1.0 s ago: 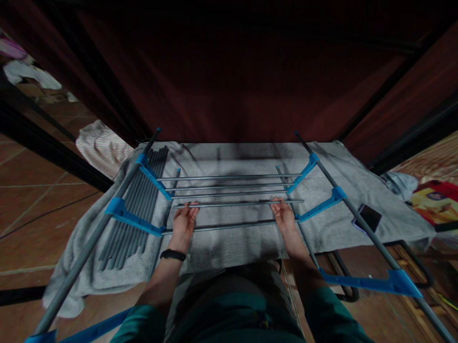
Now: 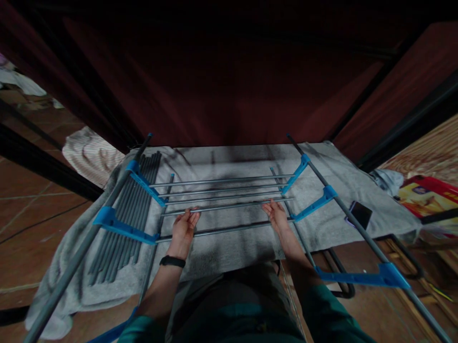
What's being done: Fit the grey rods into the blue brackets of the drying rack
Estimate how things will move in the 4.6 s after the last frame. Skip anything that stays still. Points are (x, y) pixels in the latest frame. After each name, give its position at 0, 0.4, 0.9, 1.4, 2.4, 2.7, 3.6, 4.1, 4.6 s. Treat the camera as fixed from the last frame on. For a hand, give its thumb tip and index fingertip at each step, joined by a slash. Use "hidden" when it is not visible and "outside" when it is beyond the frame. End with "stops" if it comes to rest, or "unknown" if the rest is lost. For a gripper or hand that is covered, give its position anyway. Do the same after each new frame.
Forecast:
grey metal rod: (228, 207) (224, 206) (224, 208) (217, 207) (223, 200) (248, 166) (182, 164) (208, 194) (229, 203)
left hand: (190, 213)/(187, 214) (185, 211)/(182, 216) (205, 213)/(206, 212) (221, 217)/(224, 210) (214, 205)/(218, 200) (227, 190)/(229, 187) (243, 186)/(240, 189) (243, 196)/(240, 197) (197, 201)/(198, 202)
right hand: (270, 200)/(272, 202) (274, 201)/(276, 201) (274, 200)/(275, 202) (274, 200)/(276, 202) (283, 181)/(282, 180) (260, 183)/(257, 179) (266, 208)/(269, 205) (278, 203)/(281, 206) (285, 205)/(287, 205)

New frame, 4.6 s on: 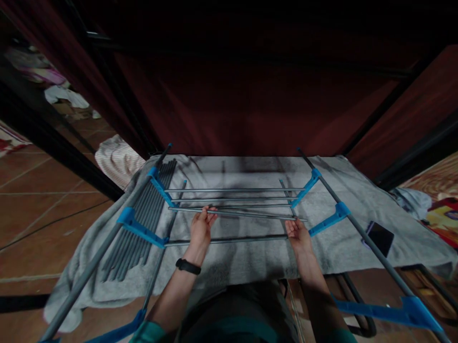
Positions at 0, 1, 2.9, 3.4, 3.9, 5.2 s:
grey metal rod: (238, 212) (233, 217) (229, 218) (231, 217) (232, 218) (235, 218)
left hand: (207, 208)/(207, 209) (184, 219)/(180, 222) unknown
right hand: (295, 220)/(297, 220) (289, 214)/(293, 219) stops

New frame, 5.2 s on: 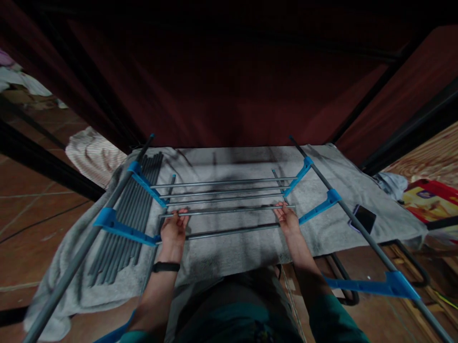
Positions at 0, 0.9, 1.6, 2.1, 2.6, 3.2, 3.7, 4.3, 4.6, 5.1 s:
left hand: (179, 214)/(177, 213) (208, 220)/(216, 214) (210, 221)/(219, 215) (222, 222)/(217, 218) (216, 221)/(217, 220) (219, 220)/(218, 215) (209, 215)/(211, 215) (198, 216)/(200, 213) stops

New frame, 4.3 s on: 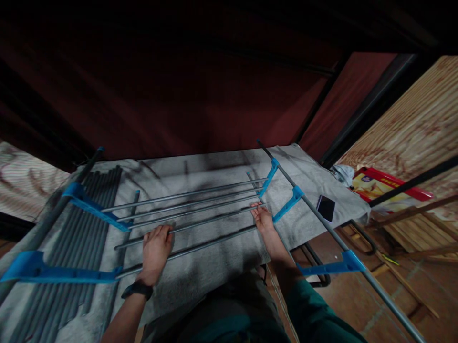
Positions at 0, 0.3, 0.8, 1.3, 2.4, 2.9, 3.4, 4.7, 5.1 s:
grey metal rod: (199, 223) (198, 222) (198, 222) (195, 221) (201, 206) (188, 204) (195, 191) (197, 179) (198, 177)
left hand: (170, 234)/(173, 231) (171, 234)/(172, 230) (171, 234)/(170, 232) (167, 238)/(166, 234) (169, 227)/(169, 225) (163, 220)/(165, 216) (159, 206)/(169, 192) (166, 187)/(176, 177) (161, 188)/(175, 175)
right hand: (257, 205)/(261, 206) (258, 204)/(262, 208) (259, 205)/(261, 204) (260, 195)/(263, 200) (263, 169)/(264, 172) (263, 170)/(264, 171) (265, 170)/(266, 172) (225, 188)/(224, 186) (186, 184)/(178, 176)

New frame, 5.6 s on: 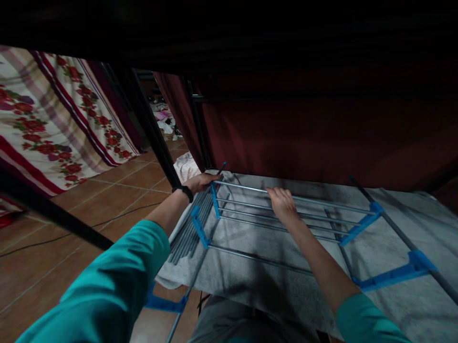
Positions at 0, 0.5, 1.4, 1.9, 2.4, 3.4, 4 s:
left hand: (226, 176)/(223, 180) (225, 182)/(221, 187) (223, 179)/(223, 186) (226, 180)/(223, 186) (225, 184)/(222, 183) (222, 184)/(222, 183) (221, 177)/(221, 181)
right hand: (272, 197)/(264, 190) (273, 201)/(265, 195) (267, 200)/(265, 199) (266, 199)/(264, 198) (344, 228)/(362, 221) (362, 222)/(378, 209) (365, 223)/(366, 222)

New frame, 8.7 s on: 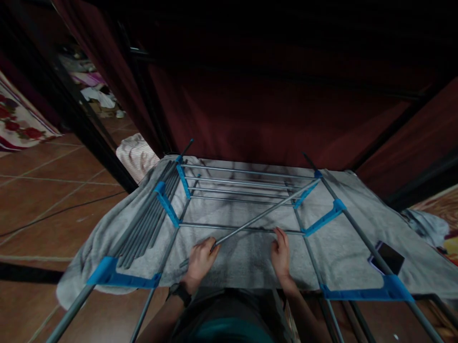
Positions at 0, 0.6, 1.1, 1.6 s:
grey metal rod: (247, 225) (247, 244) (249, 247) (244, 246)
right hand: (276, 242)/(274, 230) (282, 246)/(280, 238) (284, 249)/(282, 249) (282, 249)/(282, 247)

